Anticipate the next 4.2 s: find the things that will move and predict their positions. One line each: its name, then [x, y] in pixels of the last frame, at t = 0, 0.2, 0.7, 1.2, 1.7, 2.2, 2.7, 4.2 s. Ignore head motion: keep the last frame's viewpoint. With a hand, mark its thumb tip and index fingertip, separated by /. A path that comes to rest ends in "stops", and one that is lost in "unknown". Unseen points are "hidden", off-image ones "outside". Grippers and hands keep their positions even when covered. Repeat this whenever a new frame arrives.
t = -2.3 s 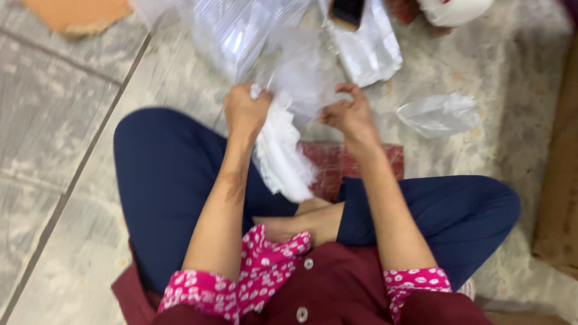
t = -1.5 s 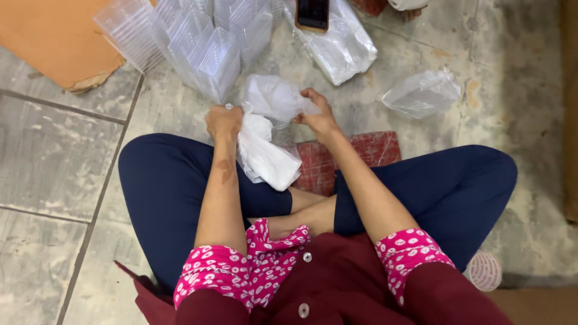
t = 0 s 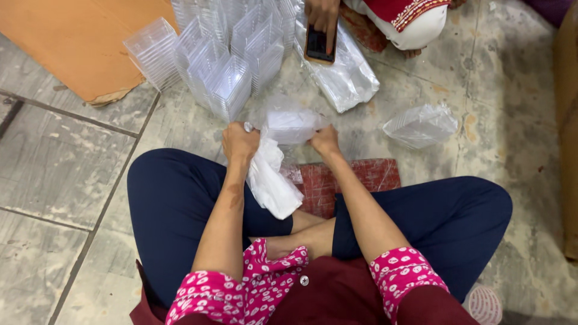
bunch of white plastic bags: [271, 179] [271, 175] [274, 170] [281, 174] [293, 170] [304, 166] [300, 167] [298, 171]
stack of clear plastic containers: [291, 126] [291, 126] [291, 126] [296, 109] [304, 104] [304, 104] [304, 104] [290, 113]
thin clear plastic bag: [289, 121] [276, 120] [280, 120] [288, 115] [297, 112] [293, 109] [291, 110] [278, 117]
left hand: [254, 130]/[248, 130] [254, 131]/[243, 129] [254, 131]/[244, 129] [270, 133]/[264, 127] [277, 122]/[273, 124] [278, 122]/[273, 123] [278, 123]/[270, 126] [288, 126]/[281, 120]
right hand: [306, 129]/[308, 116] [308, 122]/[308, 111] [319, 110]/[319, 101] [302, 122]/[306, 83] [320, 131]/[318, 133] [312, 136]/[310, 139] [313, 131]/[311, 133] [294, 119]/[293, 87]

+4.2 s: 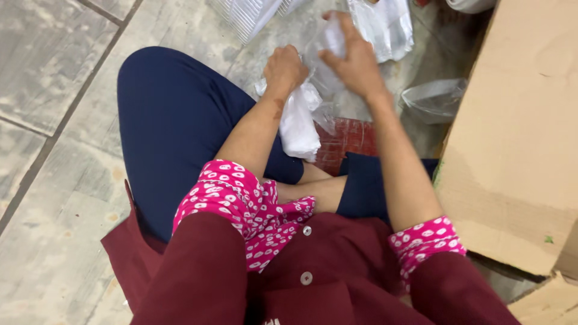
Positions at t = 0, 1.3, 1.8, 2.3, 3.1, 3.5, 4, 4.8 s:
bunch of white plastic bags: [299, 120] [294, 128] [287, 149] [302, 152] [268, 164] [296, 162] [305, 149] [299, 163]
stack of clear plastic containers: [332, 50] [424, 88] stops
thin clear plastic bag: [331, 50] [426, 86] stops
thin clear plastic bag: hidden hidden [317, 57] [349, 75] [358, 112] [346, 112] [357, 103] [368, 112]
left hand: [300, 67]/[293, 58] [295, 47]/[295, 35] [324, 78]/[323, 64] [337, 90]/[332, 71] [339, 99]/[343, 90] [348, 90]/[353, 78] [346, 78]/[350, 74] [377, 114]/[383, 118]
right hand: [322, 59]/[331, 19] [343, 100]/[339, 97] [330, 99]/[331, 90] [347, 78]/[358, 70] [394, 62]/[390, 64] [363, 70]/[362, 82] [398, 62]/[381, 79] outside

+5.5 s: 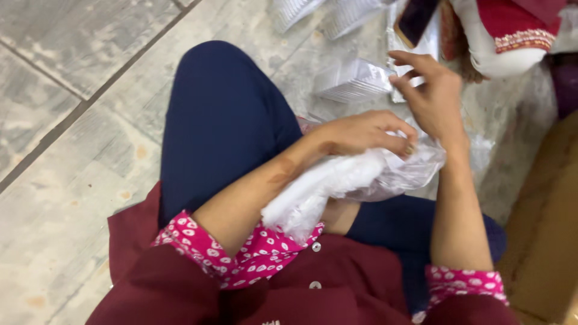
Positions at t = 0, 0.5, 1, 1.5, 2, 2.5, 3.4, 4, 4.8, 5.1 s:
bunch of white plastic bags: [318, 185] [307, 168] [326, 136] [324, 134] [308, 137] [301, 125] [289, 120] [291, 130] [326, 134] [327, 165]
thin clear plastic bag: [406, 170] [387, 137] [383, 97] [372, 105] [367, 117] [365, 100] [367, 89] [355, 89] [445, 128] [445, 128]
left hand: [410, 150]/[412, 153] [357, 93]/[358, 101] [344, 60]/[342, 71] [339, 68]/[329, 78] [326, 78]/[317, 78] [311, 65]/[306, 62] [301, 66]/[291, 65] [296, 73]/[291, 66] [353, 78]/[342, 78] [361, 100]/[354, 101]
right hand: [391, 84]/[393, 60] [447, 123]/[425, 124] [408, 70]/[401, 73] [386, 83]/[385, 69] [373, 99]/[381, 74] [371, 92]/[370, 81] [357, 92]/[356, 76] [393, 79]/[396, 72] [400, 108]/[402, 101] [371, 118]/[374, 114]

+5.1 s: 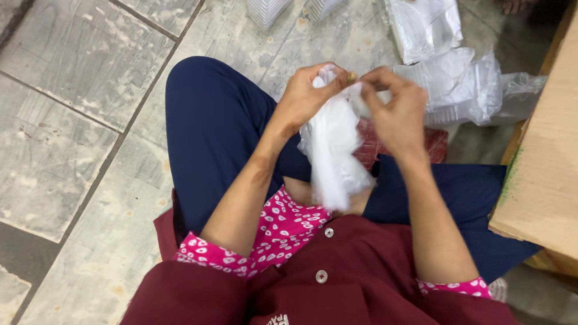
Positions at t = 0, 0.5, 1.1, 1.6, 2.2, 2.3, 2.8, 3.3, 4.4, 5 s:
bunch of white plastic bags: [332, 144] [323, 152] [306, 164] [305, 161] [325, 161] [326, 160] [328, 160] [324, 160] [330, 164] [307, 151]
stack of clear plastic containers: hidden hidden hidden hidden hidden hidden hidden outside [326, 45] [345, 49]
thin clear plastic bag: [359, 97] [376, 74] [365, 105] [365, 92] [350, 105] [348, 101] [365, 98] [394, 61] [408, 99] [387, 71]
left hand: [349, 70]/[348, 73] [353, 78]/[357, 86] [358, 103]/[358, 105] [358, 90]/[357, 93] [361, 80]/[364, 74] [359, 77]/[362, 73] [364, 78]/[366, 77] [365, 93]/[384, 82] [388, 92]/[392, 91] [349, 74]/[351, 77]
right hand: [361, 85]/[366, 80] [400, 57]/[403, 61] [370, 82]/[380, 83] [377, 77]/[382, 79] [378, 74]/[377, 87] [380, 71]/[380, 86] [392, 61]/[396, 68] outside [353, 40]/[352, 9] [429, 40]/[420, 43]

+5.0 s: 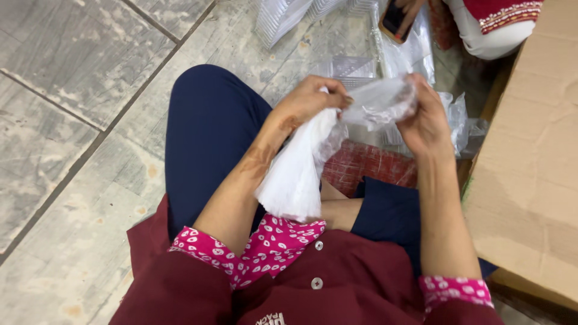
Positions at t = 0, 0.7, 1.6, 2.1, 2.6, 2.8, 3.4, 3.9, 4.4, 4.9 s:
bunch of white plastic bags: [298, 167] [313, 134] [292, 133] [290, 136] [296, 141] [300, 143] [307, 151] [312, 147] [345, 152] [334, 159]
stack of clear plastic containers: [350, 70] [350, 70] [350, 70] [350, 70] [330, 91] [346, 109] [363, 109] [395, 112] [409, 110] [409, 110]
thin clear plastic bag: [377, 102] [350, 63] [332, 80] [330, 82] [320, 85] [339, 104] [364, 106] [397, 109] [413, 104] [413, 104]
left hand: [344, 100]/[345, 102] [310, 69]/[309, 71] [292, 80]/[283, 72] [286, 79]/[282, 74] [296, 81]/[297, 82] [301, 85]/[304, 85] [325, 113]/[321, 103] [324, 101]/[325, 96] [341, 78]/[342, 82] [341, 114]/[359, 100]
right hand: [415, 80]/[407, 82] [363, 66]/[361, 53] [346, 84]/[346, 72] [340, 91]/[344, 77] [329, 96]/[336, 57] [332, 98]/[349, 61] [355, 127]/[392, 93] [391, 112]/[420, 82] [356, 123]/[366, 105] [410, 97]/[404, 99]

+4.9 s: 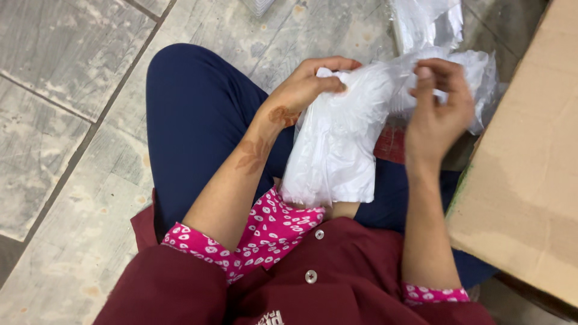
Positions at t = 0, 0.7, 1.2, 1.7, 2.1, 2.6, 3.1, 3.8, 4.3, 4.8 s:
bunch of white plastic bags: [334, 140] [336, 112] [337, 134] [336, 132] [329, 102] [313, 132] [313, 247] [298, 207] [291, 200] [294, 188]
thin clear plastic bag: [390, 83] [372, 97] [362, 111] [367, 108] [380, 79] [436, 103] [370, 209] [311, 123] [329, 138] [314, 127]
left hand: [341, 89]/[362, 71] [344, 54]/[338, 49] [357, 84]/[366, 56] [349, 77]/[356, 74] [324, 45]/[328, 50] [271, 90]/[281, 60] [358, 213]/[368, 179] [284, 150]/[291, 133] [298, 137]/[308, 137] [300, 124]/[306, 110]
right hand: [418, 65]/[412, 68] [392, 79]/[402, 74] [366, 90]/[368, 78] [380, 105]/[378, 82] [403, 90]/[413, 89] [453, 129]/[472, 135] [396, 259]/[410, 265] outside [326, 106]/[326, 102] [322, 112]/[319, 110]

